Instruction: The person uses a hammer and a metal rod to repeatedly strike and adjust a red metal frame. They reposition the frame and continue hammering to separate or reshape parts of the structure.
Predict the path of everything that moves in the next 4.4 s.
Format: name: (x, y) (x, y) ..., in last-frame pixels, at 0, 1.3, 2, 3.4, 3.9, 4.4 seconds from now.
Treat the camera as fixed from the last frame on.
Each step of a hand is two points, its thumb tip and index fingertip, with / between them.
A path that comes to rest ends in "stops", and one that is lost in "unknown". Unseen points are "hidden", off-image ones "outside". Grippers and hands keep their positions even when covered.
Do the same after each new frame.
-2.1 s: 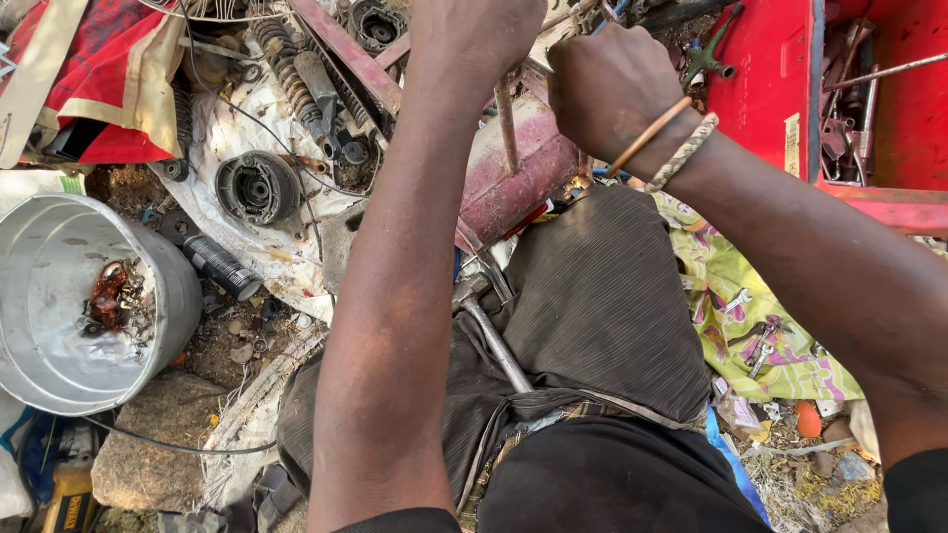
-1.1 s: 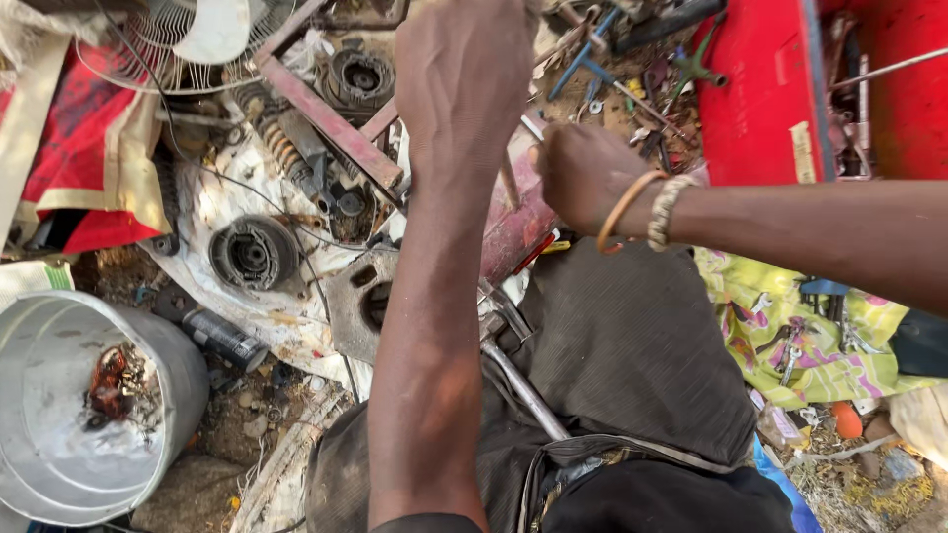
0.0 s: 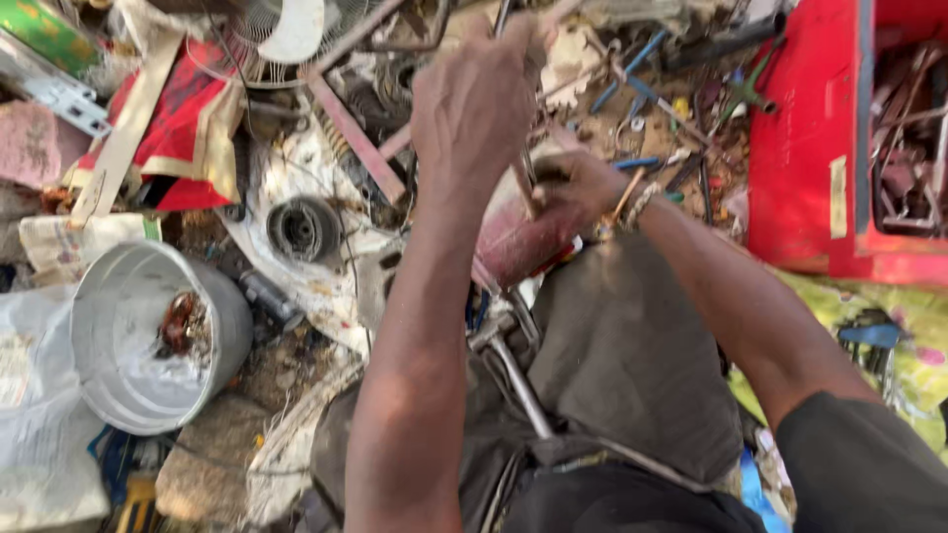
silver wrench: (529, 163) (543, 133) (539, 160) (555, 114) (537, 156) (567, 146)
right hand: (533, 218)/(523, 202) (568, 178)/(576, 178) (505, 198)/(534, 131) (588, 150)/(597, 142) (503, 185)/(533, 120) (573, 181)/(575, 149)

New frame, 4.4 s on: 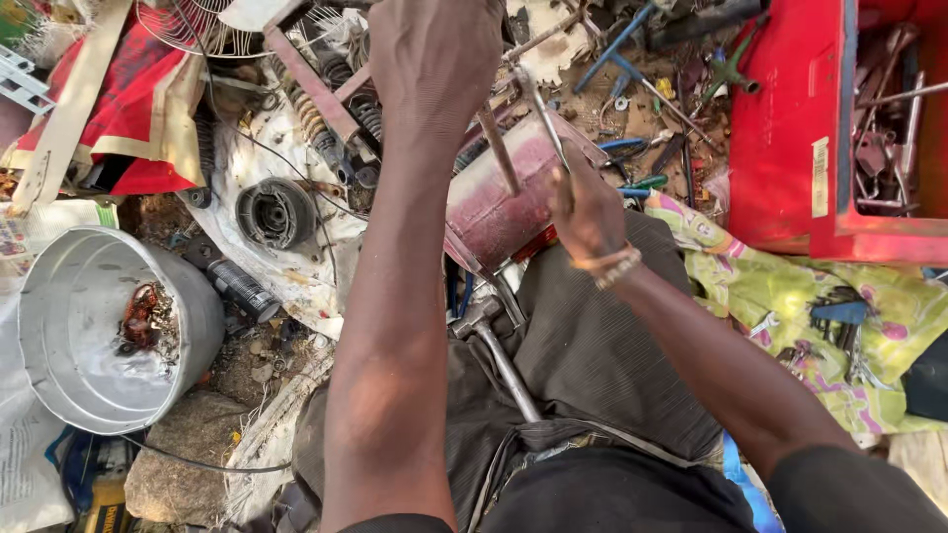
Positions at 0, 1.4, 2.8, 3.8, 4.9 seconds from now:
silver wrench: (547, 124) (551, 85) (549, 94) (556, 125) (552, 155)
left hand: outside outside/(522, 15) outside (514, 2)/(493, 12) (493, 11)/(497, 17)
right hand: (553, 161)/(555, 128) (567, 113)/(575, 112) (566, 122)/(580, 122) (578, 176)/(573, 143) (552, 158)/(558, 137)

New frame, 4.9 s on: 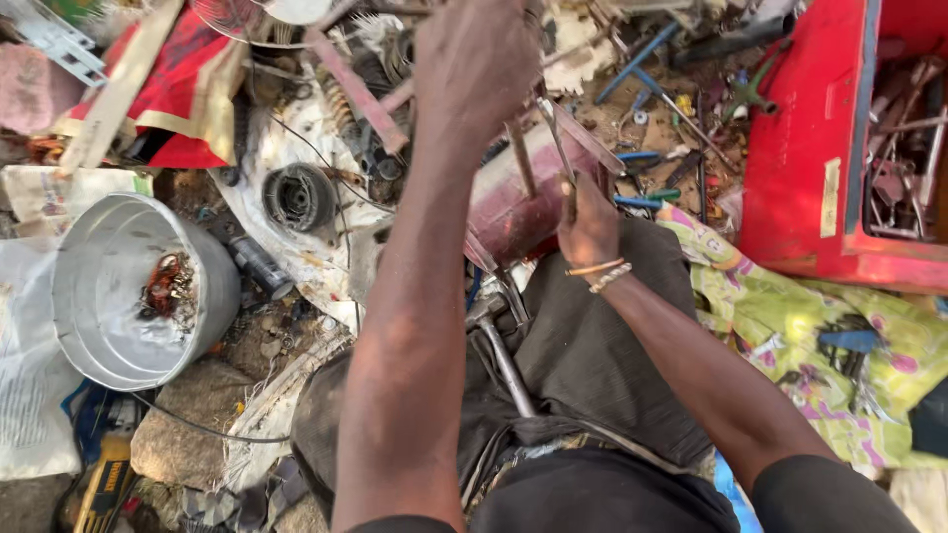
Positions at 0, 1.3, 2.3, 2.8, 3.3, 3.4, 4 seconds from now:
silver wrench: (560, 151) (550, 147) (566, 32) (551, 185) (597, 162) (613, 157) (589, 64)
left hand: (512, 8)/(515, 15) (539, 12)/(528, 24) (545, 17)/(541, 19) (536, 17)/(535, 15) (528, 6)/(525, 3) (532, 5)/(524, 4) outside
right hand: (560, 154)/(567, 135) (564, 191)/(560, 170) (584, 76)/(599, 71) (543, 211)/(541, 201) (601, 189)/(594, 185) (624, 182)/(622, 178) (595, 59)/(606, 57)

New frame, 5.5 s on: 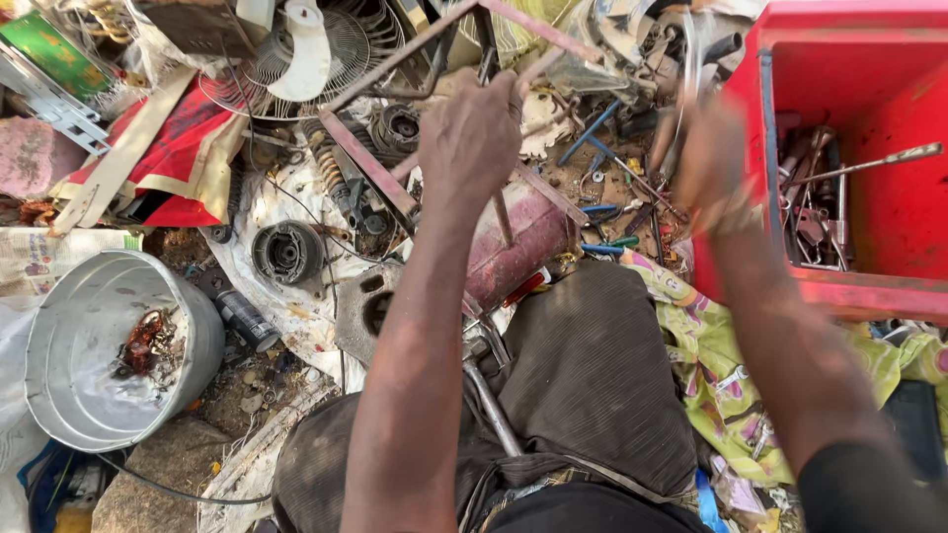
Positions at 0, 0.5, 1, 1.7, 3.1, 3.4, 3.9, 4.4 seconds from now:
red metal frame with cylindrical tank: (504, 213) (506, 217) (499, 214) (505, 228) (498, 230) (497, 229) (487, 239) (493, 229)
silver wrench: (690, 74) hidden hidden (535, 161) (559, 183) (550, 155) (508, 215) (544, 203)
left hand: (510, 95)/(504, 92) (527, 97)/(508, 96) (480, 107)/(494, 86) (499, 124)/(509, 100) (478, 137)/(500, 89) (486, 131)/(505, 85) (482, 128)/(503, 89) (481, 119)/(500, 84)

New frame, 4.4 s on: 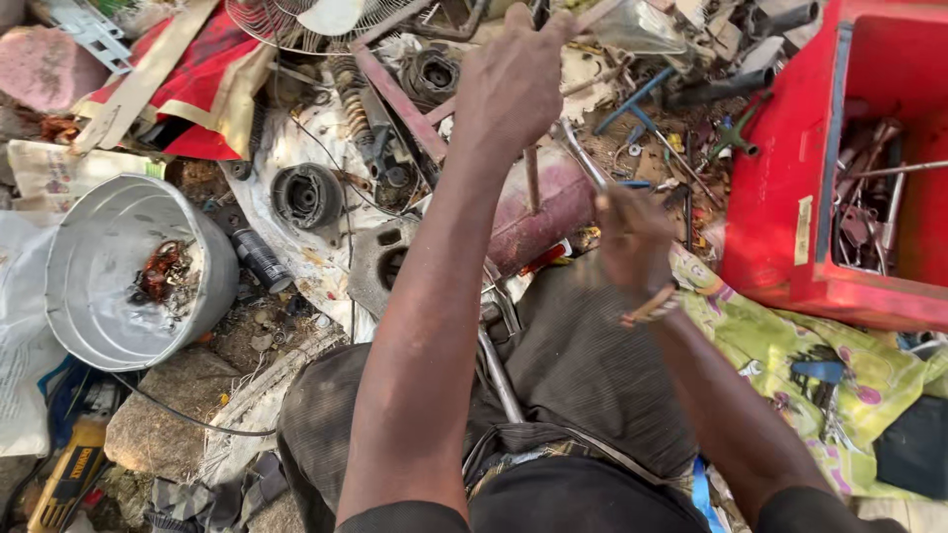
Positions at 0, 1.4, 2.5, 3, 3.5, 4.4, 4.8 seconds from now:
silver wrench: (587, 160) (557, 143) (570, 135) (558, 160) (592, 140) (553, 160) (590, 149)
right hand: (601, 186)/(604, 177) (551, 177)/(547, 147) (584, 158)/(584, 147) (566, 175)/(561, 173) (601, 162)/(605, 150) (554, 184)/(555, 172) (613, 173)/(611, 165)

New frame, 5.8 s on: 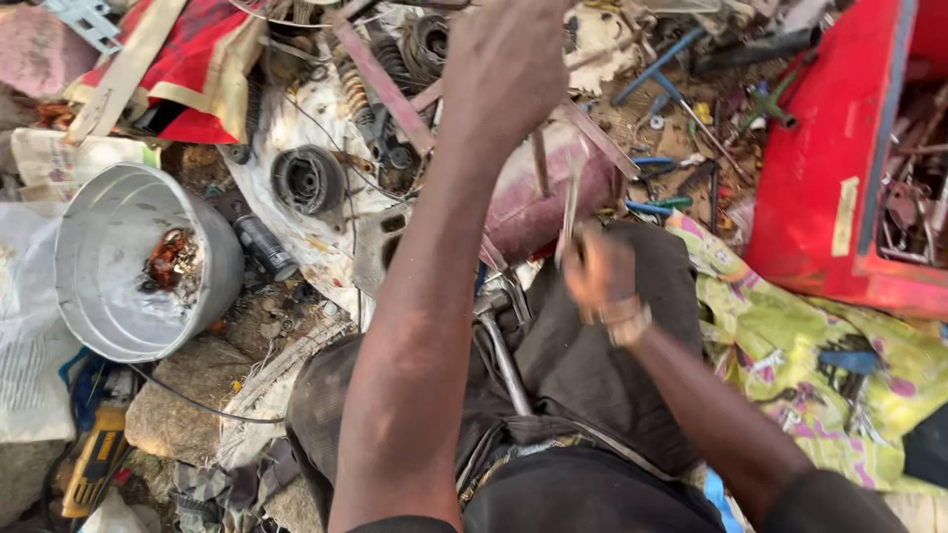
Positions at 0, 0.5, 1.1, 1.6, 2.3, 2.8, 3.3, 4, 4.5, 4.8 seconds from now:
red metal frame with cylindrical tank: (536, 163) (549, 158) (538, 156) (534, 157) (535, 151) (541, 152) (537, 154) (526, 127) stops
silver wrench: (570, 207) hidden hidden hidden hidden hidden hidden (419, 324) stops
left hand: (545, 29)/(553, 26) (537, 51)/outside (538, 51)/outside (529, 49)/outside (532, 49)/outside (525, 42)/outside (530, 43)/outside (457, 44)/(450, 106) (465, 38)/(456, 108) (461, 37)/(459, 104)
right hand: (554, 231)/(559, 223) (535, 201)/(526, 187) (552, 110)/(560, 109) (546, 108)/(557, 109) (536, 98)/(536, 91) (536, 97)/(544, 95) (546, 87)/(552, 92) (551, 83)/(556, 58) (544, 90)/(549, 83) (542, 77)/(557, 70)

